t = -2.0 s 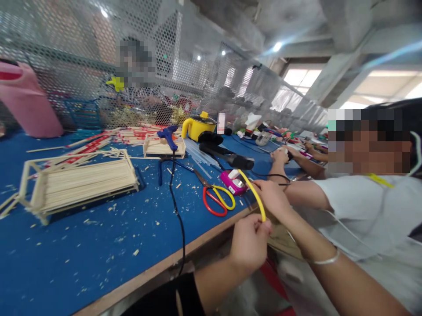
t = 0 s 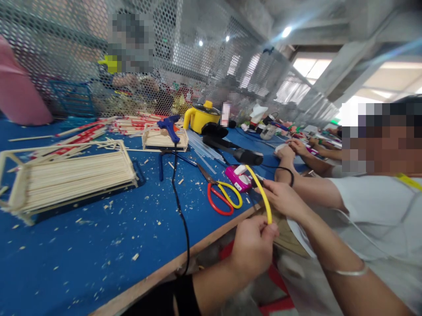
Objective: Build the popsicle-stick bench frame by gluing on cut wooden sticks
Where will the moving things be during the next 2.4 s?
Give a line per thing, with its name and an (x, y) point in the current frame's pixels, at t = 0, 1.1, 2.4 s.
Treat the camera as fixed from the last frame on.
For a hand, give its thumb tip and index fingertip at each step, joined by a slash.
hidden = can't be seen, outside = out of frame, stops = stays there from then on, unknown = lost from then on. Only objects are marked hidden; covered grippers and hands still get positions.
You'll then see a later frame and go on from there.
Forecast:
black power cord with plug: (274, 169) (256, 184) (287, 183)
right hand: (255, 187)/(258, 191) (244, 174)/(259, 189) (240, 137)/(253, 152)

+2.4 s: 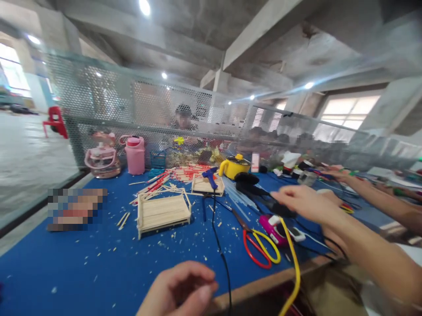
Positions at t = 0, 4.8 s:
right hand: (267, 194)/(279, 207) outside

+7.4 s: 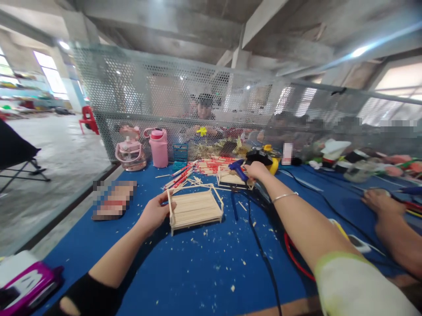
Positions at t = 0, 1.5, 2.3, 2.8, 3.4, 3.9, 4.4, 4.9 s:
wooden stick bench frame: (195, 209) (199, 222) stops
black headset: (264, 167) (234, 115) (300, 158) (282, 182) (276, 191) (271, 188) stops
small bunch of cut wooden sticks: hidden hidden hidden hidden (204, 169) (199, 165) (166, 195) (161, 195)
left hand: (181, 203)/(176, 193) (202, 130)/(199, 129) (225, 169)/(224, 166) (211, 172)/(209, 172) (206, 172)/(206, 172) (205, 166)/(202, 167) (166, 201)/(166, 200) (166, 194)/(163, 192)
right hand: (243, 169)/(247, 170) (267, 90)/(260, 101) (312, 136)/(312, 124) (275, 157)/(273, 154) (268, 166)/(269, 166) (271, 161)/(269, 154) (235, 187)/(233, 186) (230, 198)/(229, 197)

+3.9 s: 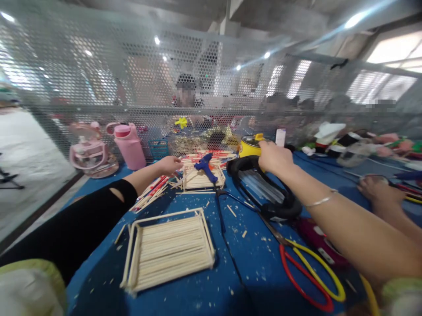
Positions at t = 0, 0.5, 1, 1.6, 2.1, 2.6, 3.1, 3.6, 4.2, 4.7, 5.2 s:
wooden stick bench frame: (170, 251) (170, 251) (170, 251) (170, 251) (173, 249) (174, 247) (179, 249) stops
small bunch of cut wooden sticks: (181, 164) (140, 206) (135, 206) (135, 222) (132, 227) (129, 233) stops
left hand: (188, 166)/(185, 166) (139, 216)/(140, 213) (139, 206)/(138, 202) (131, 200)/(140, 196) (131, 222)/(145, 206) (130, 224)/(144, 204) (144, 193)/(143, 190) (175, 186)/(184, 177) (175, 189)/(182, 183) (169, 189)/(169, 189) (119, 254)/(112, 263)
right hand: (263, 155)/(261, 146) (219, 198)/(218, 194) (216, 207)/(215, 204) (216, 205)/(212, 196) (194, 251)/(195, 204) (197, 256)/(194, 207) (230, 213)/(220, 187) (232, 210)/(223, 193) (228, 207)/(221, 193) (221, 208)/(215, 197) (217, 206)/(213, 197)

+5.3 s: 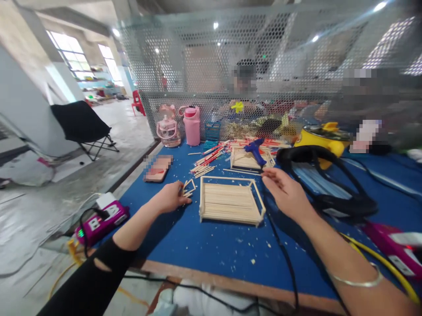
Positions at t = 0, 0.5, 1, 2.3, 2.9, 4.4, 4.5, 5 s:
wooden stick bench frame: (231, 202) (231, 202) (231, 202) (230, 195) (228, 198) (227, 196) (228, 195) (218, 181)
short wooden stick: (278, 192) (278, 192) (278, 194) (249, 207) (236, 232) (223, 232) (226, 234) (228, 217)
left hand: (190, 199)/(185, 193) (184, 187)/(184, 183) (185, 192)/(184, 184) (221, 232)/(224, 227) (201, 216)/(202, 201) (206, 218)/(211, 208) (206, 218)/(212, 212) (207, 205)/(204, 189)
right hand: (266, 177)/(262, 171) (285, 252)/(284, 249) (284, 200)/(284, 203) (253, 211)/(248, 213) (249, 246)/(243, 239) (229, 238)/(225, 235) (234, 239)/(229, 240) (237, 221)/(232, 222)

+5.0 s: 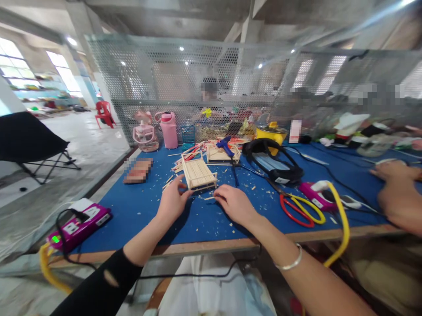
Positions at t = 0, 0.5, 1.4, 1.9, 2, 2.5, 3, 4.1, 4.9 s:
red and yellow scissors: (295, 204) (295, 204) (240, 249) (230, 250) (234, 254) (232, 263) (238, 222) (238, 198) (228, 202)
short wooden stick: (210, 198) (206, 204) (208, 203) (211, 213) (211, 216) (214, 223) (216, 195) (207, 184) (208, 190)
left hand: (190, 191)/(187, 178) (206, 205)/(209, 210) (203, 205)/(204, 218) (208, 212)/(209, 221) (211, 214)/(209, 224) (214, 221)/(210, 231) (214, 199)/(211, 213) (211, 187)/(212, 195) (212, 194)/(212, 202)
right hand: (216, 197)/(213, 200) (268, 197)/(271, 186) (240, 270)/(234, 258) (223, 249)/(231, 257) (225, 246)/(233, 268) (224, 249)/(225, 276) (225, 223)/(242, 236) (231, 204)/(237, 206) (218, 210)/(227, 206)

